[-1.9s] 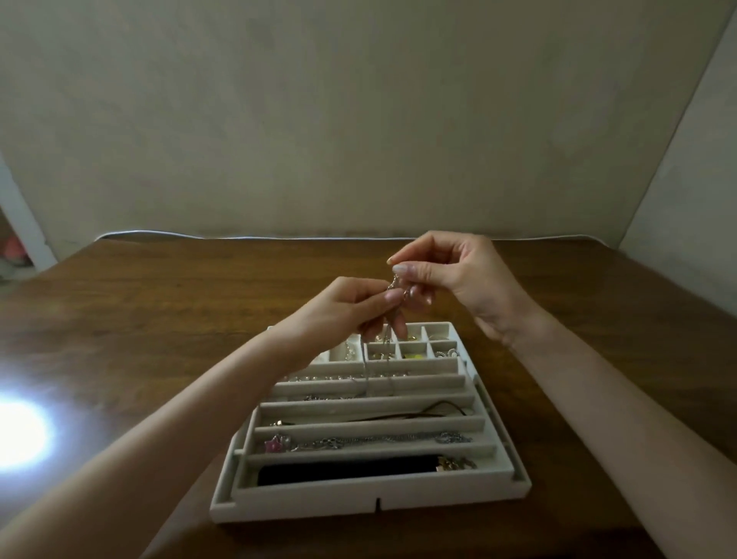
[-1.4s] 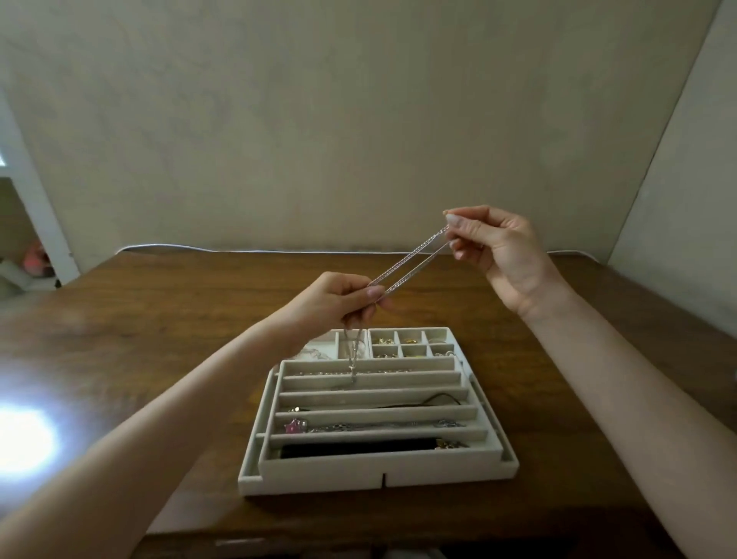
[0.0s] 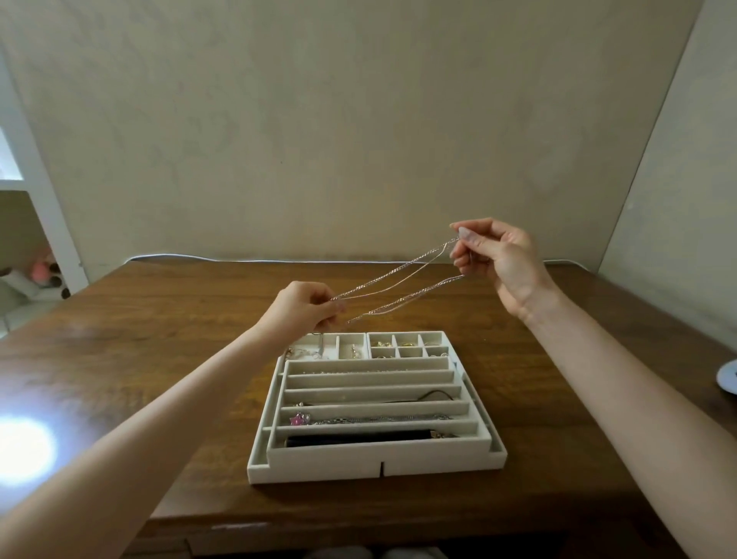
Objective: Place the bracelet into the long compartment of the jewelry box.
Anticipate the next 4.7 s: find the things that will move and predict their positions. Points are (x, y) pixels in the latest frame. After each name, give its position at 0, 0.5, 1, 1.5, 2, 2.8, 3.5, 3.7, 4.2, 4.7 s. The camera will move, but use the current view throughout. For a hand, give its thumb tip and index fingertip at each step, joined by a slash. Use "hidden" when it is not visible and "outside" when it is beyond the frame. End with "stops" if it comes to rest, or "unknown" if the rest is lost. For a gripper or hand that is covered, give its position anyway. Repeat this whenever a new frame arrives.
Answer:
layered silver chain: (391, 288) (383, 285) (390, 296) (396, 341) (394, 371) (386, 378) (392, 380) (392, 382) (381, 377) (373, 378)
left hand: (346, 304)/(342, 315) (307, 300)/(316, 307) (308, 312)/(313, 314) (315, 365)/(313, 366) (320, 377)/(312, 376) (310, 377)/(324, 384) (307, 385)/(316, 391) (305, 379)/(315, 386) (319, 377)/(327, 382) (305, 373)/(323, 386)
right hand: (459, 234)/(452, 230) (463, 250)/(458, 244) (467, 274)/(465, 270) (478, 306)/(473, 300) (471, 330)/(465, 326) (474, 339)/(459, 331) (490, 336)/(473, 331) (481, 336)/(464, 330) (448, 333)/(438, 328) (417, 343)/(409, 340)

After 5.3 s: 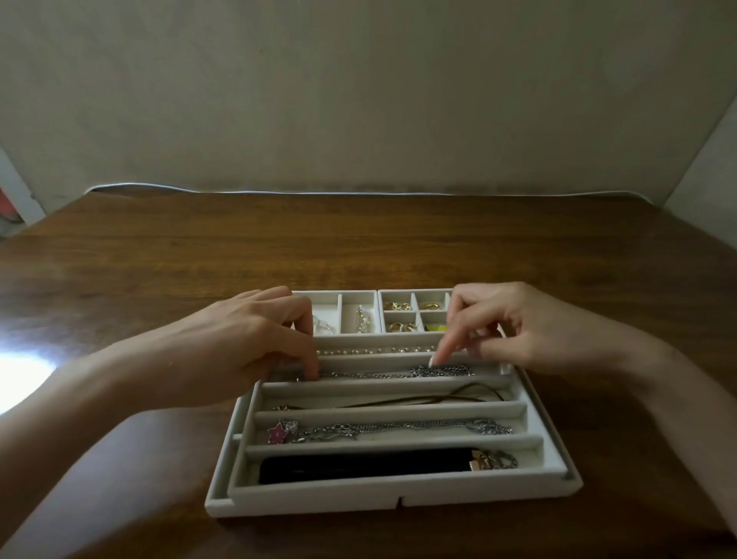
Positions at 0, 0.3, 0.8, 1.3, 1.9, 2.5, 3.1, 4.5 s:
layered silver chain: (394, 373) (392, 374) (405, 389) stops
brown cord necklace with gold chain: (391, 400) (391, 400) (388, 399) (405, 397) (399, 331) (414, 337) (403, 333) (422, 348)
left hand: (307, 360)/(325, 380) (299, 356)/(324, 379) (330, 351)/(353, 354) (400, 354)/(415, 346) (424, 344)/(422, 348) (433, 339)/(423, 325) (432, 266)/(451, 290) (429, 286)/(437, 291)
right hand: (455, 353)/(430, 363) (471, 358)/(452, 379) (467, 403)/(485, 384) (471, 387)/(477, 381) (478, 314)/(452, 278) (480, 292)/(466, 237) (465, 270)/(461, 219) (454, 289)/(445, 249)

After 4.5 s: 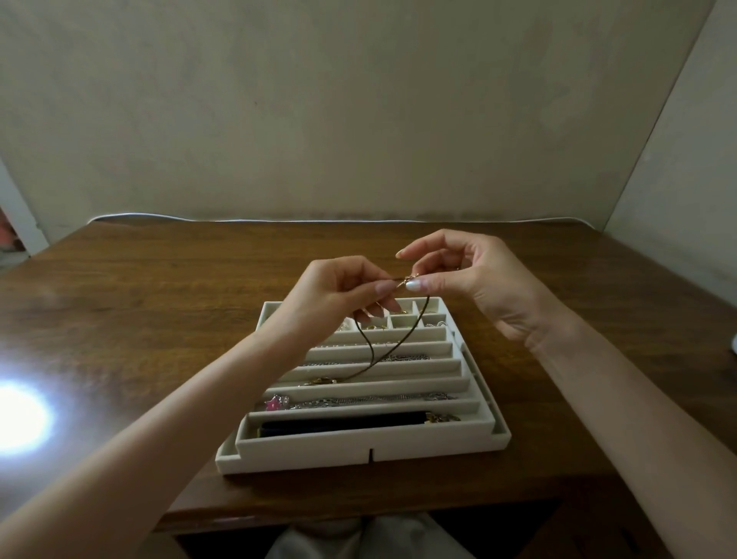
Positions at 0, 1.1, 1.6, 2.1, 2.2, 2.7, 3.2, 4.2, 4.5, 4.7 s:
brown cord necklace with gold chain: (386, 334) (381, 332) (380, 332) (377, 336) (378, 337) (374, 331) (392, 288) (404, 229) (399, 231) (397, 236)
left hand: (390, 286)/(396, 290) (379, 263)/(387, 276) (377, 261)/(386, 277) (376, 267)/(379, 278) (380, 268)/(382, 278) (384, 281)/(370, 298) (377, 292)/(380, 299) (367, 311)/(369, 302) (353, 301)/(356, 304) (342, 296)/(352, 300)
right hand: (407, 288)/(400, 258) (410, 291)/(402, 261) (408, 293)/(394, 262) (394, 293)/(383, 277) (391, 294)/(387, 279) (400, 292)/(392, 292) (420, 189)/(417, 211) (437, 118)/(439, 129) (446, 123)/(450, 134) (453, 135)/(460, 139)

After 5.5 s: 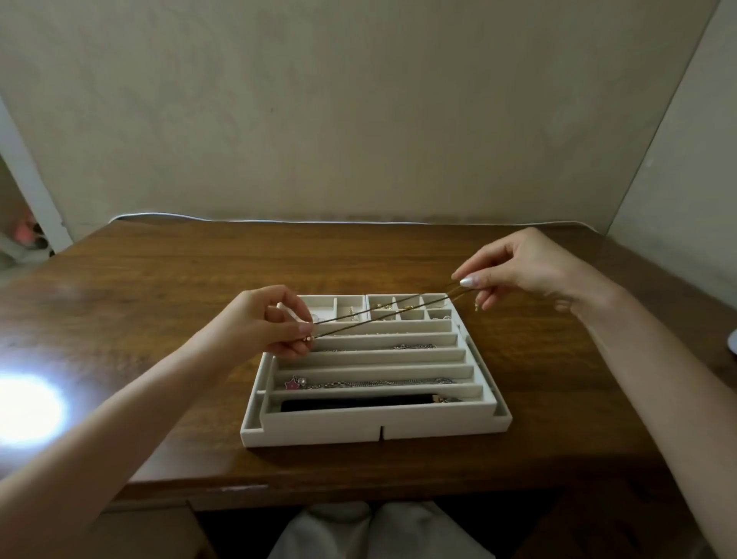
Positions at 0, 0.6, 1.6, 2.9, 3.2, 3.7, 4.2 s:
brown cord necklace with gold chain: (389, 311) (385, 339) (384, 364) stops
left hand: (313, 329)/(312, 325) (309, 350)/(311, 345) (296, 353)/(308, 355) (352, 358)/(349, 352) (349, 358)/(347, 360) (344, 353)/(345, 342) (307, 355)/(326, 362)
right hand: (465, 285)/(457, 280) (471, 319)/(464, 314) (463, 336)/(457, 336) (458, 346)/(441, 336) (458, 347)/(447, 348) (456, 346)/(435, 342) (470, 343)/(452, 336)

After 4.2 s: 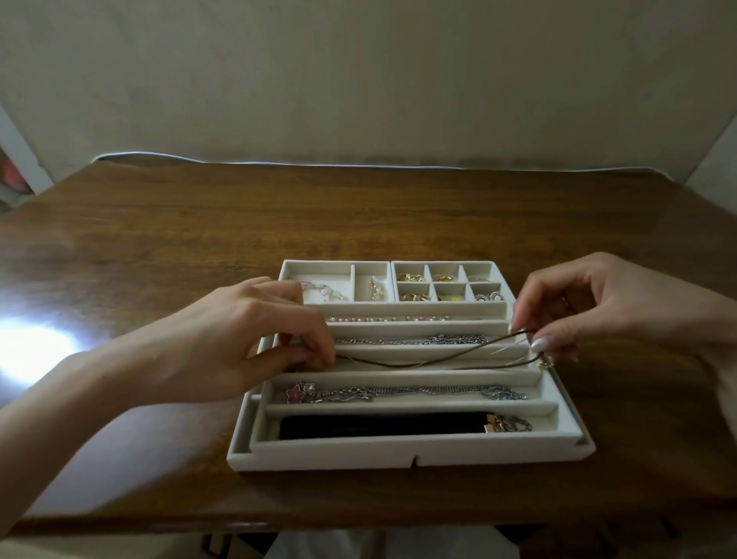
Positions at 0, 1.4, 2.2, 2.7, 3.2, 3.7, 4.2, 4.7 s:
brown cord necklace with gold chain: (420, 364) (411, 366) (408, 369) (410, 368) (406, 369) (403, 377) stops
silver chain with pink star: (403, 392) (403, 392) (403, 392) (403, 392) (403, 392) (407, 392) (396, 391) (373, 334)
left hand: (315, 356)/(340, 365) (299, 334)/(335, 348) (301, 340)/(319, 357) (289, 338)/(327, 349) (289, 347)/(331, 347) (316, 389)/(329, 367) (325, 346)/(328, 350) (361, 346)/(361, 323)
right hand: (549, 350)/(516, 333) (529, 336)/(510, 336) (535, 327)/(504, 344) (524, 345)/(497, 371) (511, 346)/(484, 361) (519, 357)/(487, 359) (454, 358)/(436, 362) (372, 346)/(377, 350)

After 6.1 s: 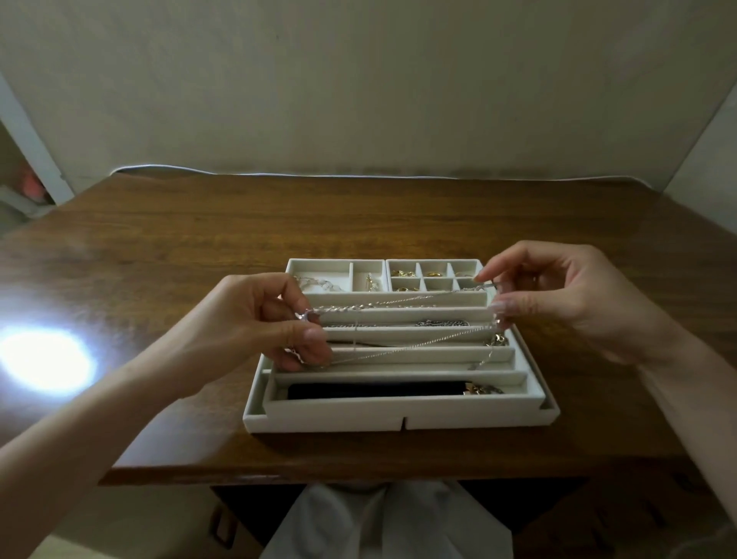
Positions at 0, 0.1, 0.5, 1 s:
left hand: (331, 342)/(316, 328) (322, 331)/(306, 320) (321, 315)/(305, 307) (322, 324)/(326, 313)
right hand: (492, 318)/(479, 286) (495, 319)/(477, 293) (501, 314)/(486, 307) (516, 311)/(492, 299)

